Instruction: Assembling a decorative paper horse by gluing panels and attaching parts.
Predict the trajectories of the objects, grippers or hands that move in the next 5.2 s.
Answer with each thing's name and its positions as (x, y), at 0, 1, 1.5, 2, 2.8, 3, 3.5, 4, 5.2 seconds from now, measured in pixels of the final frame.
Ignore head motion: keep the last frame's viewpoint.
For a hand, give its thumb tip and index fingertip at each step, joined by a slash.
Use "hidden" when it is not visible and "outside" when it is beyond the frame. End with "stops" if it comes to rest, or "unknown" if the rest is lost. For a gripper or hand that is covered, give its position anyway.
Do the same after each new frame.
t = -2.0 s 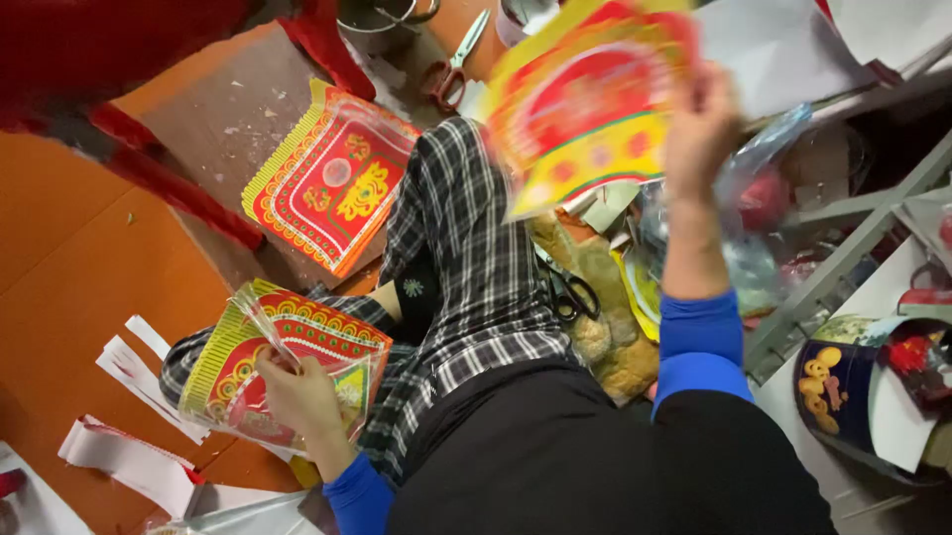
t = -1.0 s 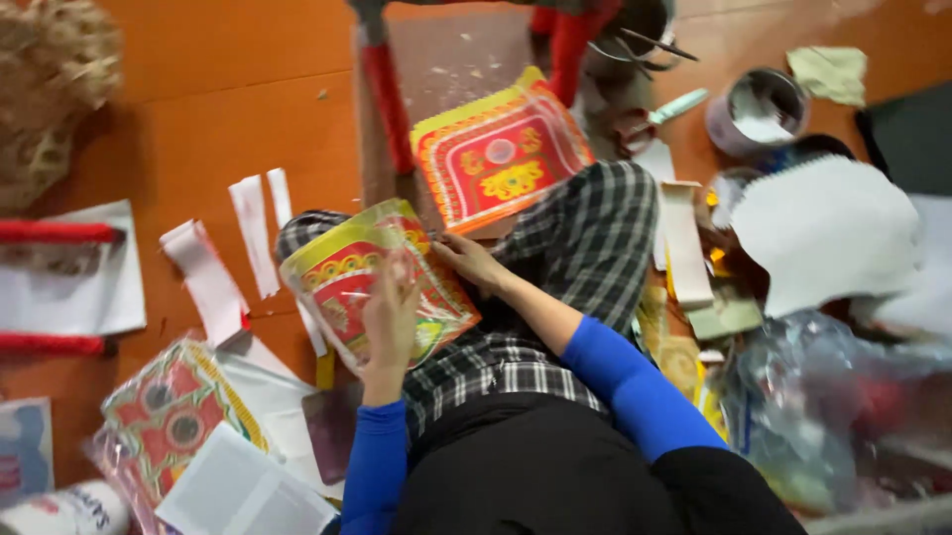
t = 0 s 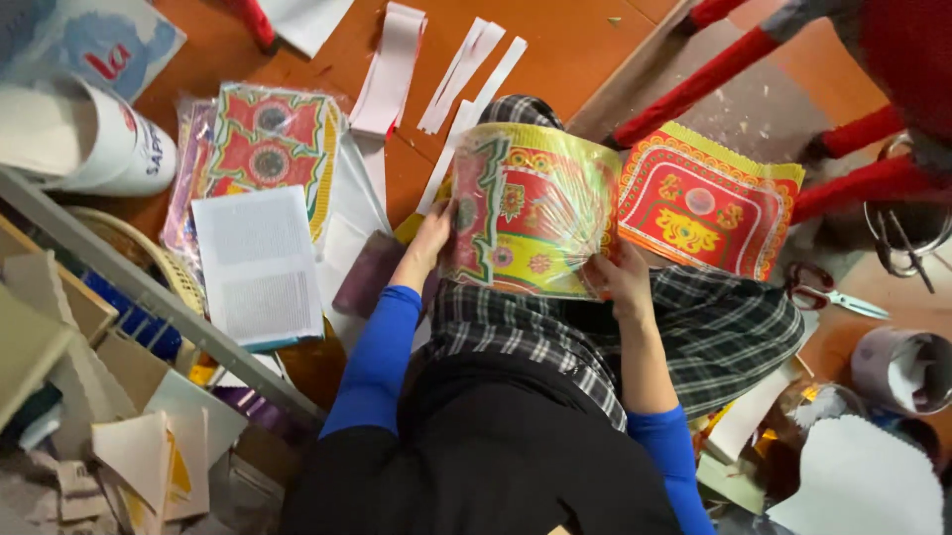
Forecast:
red paper horse: (900, 67) (900, 67) (900, 67) (900, 67) (900, 67) (900, 67) (900, 67) (916, 162) (881, 84)
clear plastic packet of decorative panels: (533, 211) (419, 233) (413, 217) (413, 217) (413, 217) (413, 217) (413, 217) (413, 217) hidden
red decorative panel with yellow fringe: (704, 202) (704, 202) (704, 202) (695, 242) (685, 255) (679, 246) (683, 244) (662, 254) (668, 223)
left hand: (457, 195)/(461, 199) (446, 162)/(427, 143) (490, 156)/(491, 135) (625, 252)/(635, 250) (672, 210)/(682, 198) (649, 196)/(652, 188) (631, 229)/(638, 218) (644, 201)/(651, 152) (626, 170)/(634, 129)
right hand: (594, 256)/(607, 232) (495, 246)/(493, 223) (729, 255)/(726, 246) (756, 284)/(760, 283) (783, 323)/(878, 328) (761, 315)/(762, 311) (761, 304)/(774, 285) (720, 295)/(718, 301) (709, 271)/(729, 263)

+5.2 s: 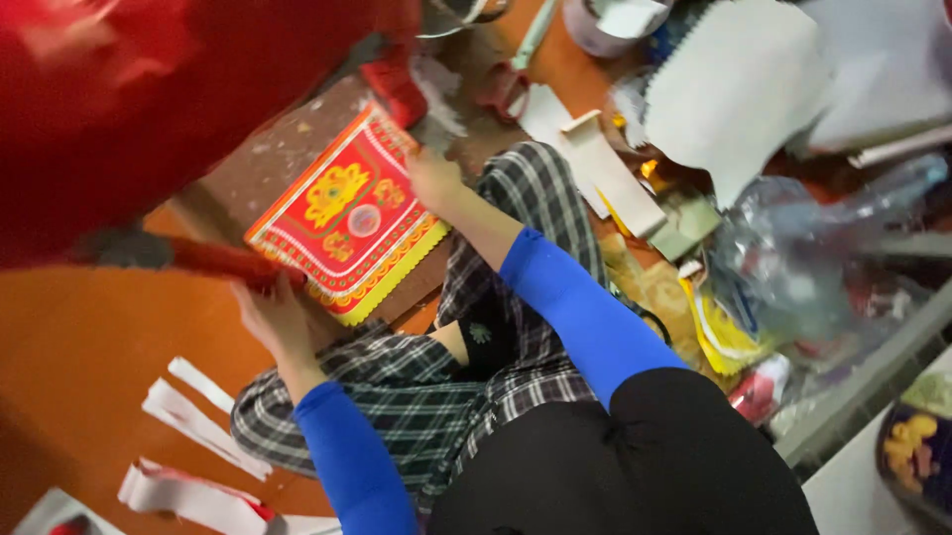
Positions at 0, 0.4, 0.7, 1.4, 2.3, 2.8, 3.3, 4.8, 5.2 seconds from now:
red paper horse: (156, 104) (184, 15) stops
red decorative panel with yellow fringe: (354, 215) (350, 193) stops
stack of white scalloped paper: (736, 86) (736, 86) (739, 86) (752, 77) (778, 31) (816, 35) (794, 100) (797, 90) (797, 90)
bunch of grey paper cutouts: hidden hidden hidden hidden (731, 45) (731, 45) (731, 45) (700, 28) (691, 30)
left hand: (281, 271)/(231, 268) (259, 317)/(241, 314) (265, 321)/(252, 322) (267, 324)/(255, 325) (270, 318)/(258, 319) (269, 312)/(256, 313) (274, 315)/(259, 317) (278, 318)/(264, 318) (274, 327)/(257, 333)
right hand: (414, 174)/(410, 152) (538, 171)/(535, 155) (693, 157)/(675, 159) (750, 145)/(750, 139) (804, 34)/(796, 26) (876, 32)/(872, 11) (845, 120)/(879, 84) (724, 1)/(726, 2) (707, 13)/outside

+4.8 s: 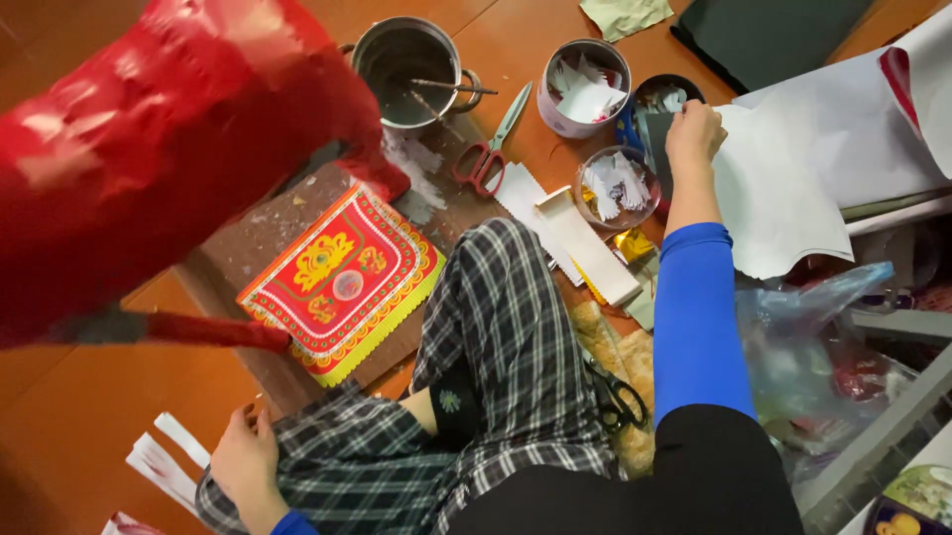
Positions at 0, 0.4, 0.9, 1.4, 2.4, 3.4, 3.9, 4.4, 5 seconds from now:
red paper horse: (156, 171) (156, 171) (156, 171) (156, 171) (156, 171) (101, 154) (90, 163) (125, 151) (96, 169)
bunch of grey paper cutouts: (659, 137) (653, 136) (694, 98) (536, 144) (482, 200) stops
thin glue brush: (434, 114) (434, 114) (434, 114) (434, 114) (408, 156) outside outside outside (253, 298)
left hand: (262, 410)/(249, 409) (259, 418)/(242, 423) (260, 405)/(247, 413) (266, 397)/(252, 397) (277, 387)/(267, 390) (262, 320)/(239, 327) (263, 324)/(233, 325) (271, 319)/(243, 316) (266, 327)/(242, 331)
right hand: (681, 111)/(683, 111) (668, 118)/(684, 107) (706, 93)/(710, 77) (547, 147)/(530, 128) (420, 171)/(414, 159) outside outside (130, 292)/(105, 281) (269, 304)/(241, 288)

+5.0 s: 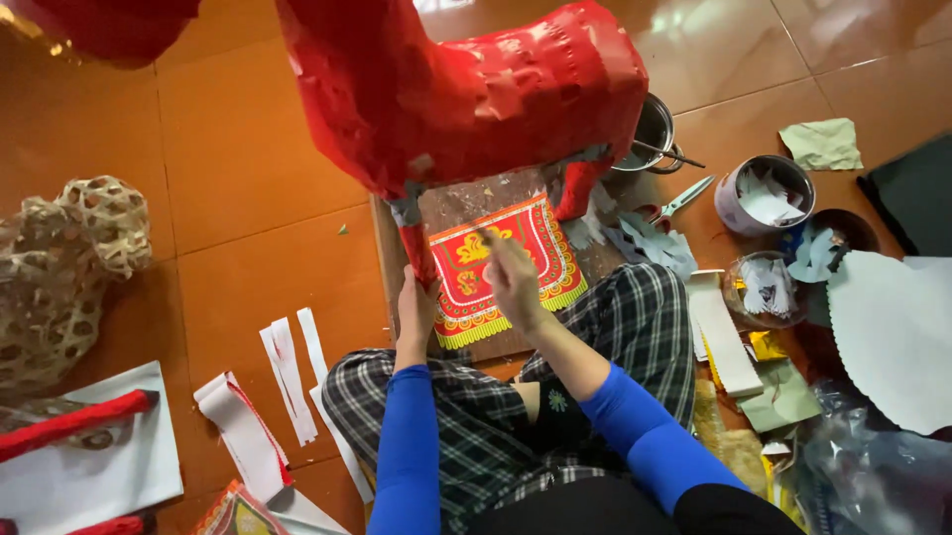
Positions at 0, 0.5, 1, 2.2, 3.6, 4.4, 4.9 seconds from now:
thin glue brush: (488, 241) (626, 155) (651, 135) (610, 185) (407, 212) (504, 181) (571, 162)
left hand: (444, 275)/(424, 270) (444, 275)/(423, 268) (446, 278)/(423, 270) (438, 282)/(404, 266) (442, 276)/(425, 270) stops
right hand: (486, 253)/(477, 231) (617, 211)/(624, 197) (645, 198)/(631, 184) (603, 209)/(609, 199) (441, 251)/(432, 251) (516, 235)/(508, 228) (572, 218)/(576, 212)

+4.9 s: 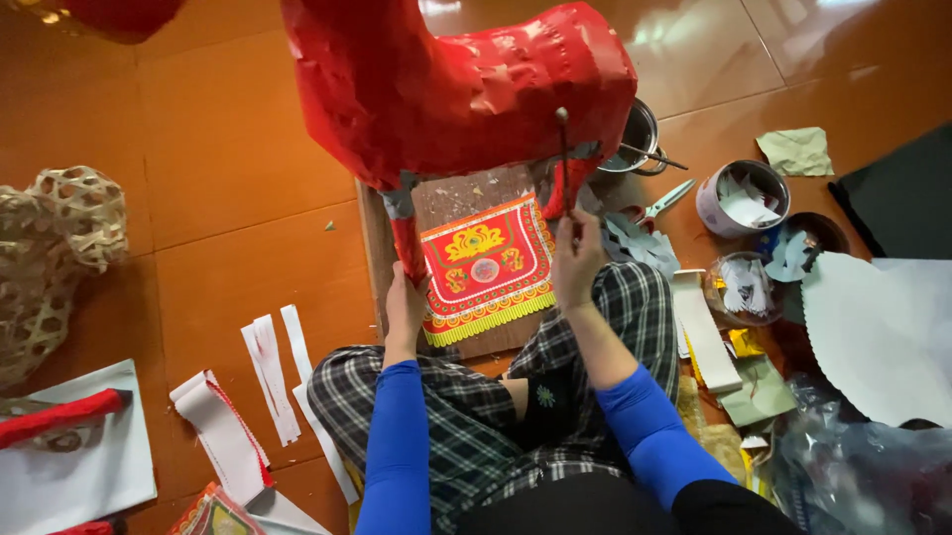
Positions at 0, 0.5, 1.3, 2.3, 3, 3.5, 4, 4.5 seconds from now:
red paper horse: (454, 104) (457, 106) (436, 124) stops
thin glue brush: (565, 163) (639, 141) (614, 193) (501, 294) (527, 286) (526, 240) (622, 158) (636, 161)
left hand: (434, 272)/(413, 268) (429, 281)/(408, 270) (433, 316)/(416, 319) (465, 348)/(456, 324) (464, 342)/(455, 320) (462, 338)/(456, 318) (454, 333)/(451, 313) (451, 329)/(450, 311)
right hand: (566, 219)/(570, 213) (643, 162)/(647, 162) (621, 228)/(608, 233) (547, 290)/(539, 288) (556, 287)/(557, 290) (537, 253)/(537, 249) (639, 179)/(637, 176) (598, 193)/(592, 163)

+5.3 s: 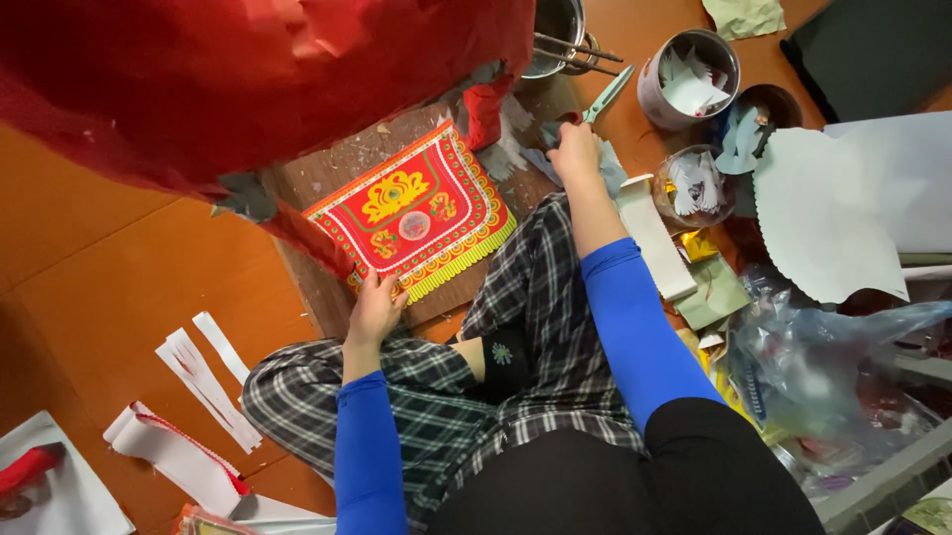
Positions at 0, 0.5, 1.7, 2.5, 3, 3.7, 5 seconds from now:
single grey paper cutout: (553, 149) (566, 140) (398, 272) (410, 235) (408, 233) (408, 214) (416, 210)
left hand: (408, 296)/(399, 276) (407, 297)/(398, 278) (399, 260)/(386, 247) (402, 224)/(394, 201) (419, 228)/(400, 196) (431, 240)/(426, 207) (368, 270)/(357, 259)
right hand: (550, 154)/(561, 143) (567, 132)/(565, 134) (415, 286)/(413, 240) (414, 244)/(420, 232) (432, 255)/(434, 235) (435, 277)/(427, 252) (411, 269)/(414, 265)

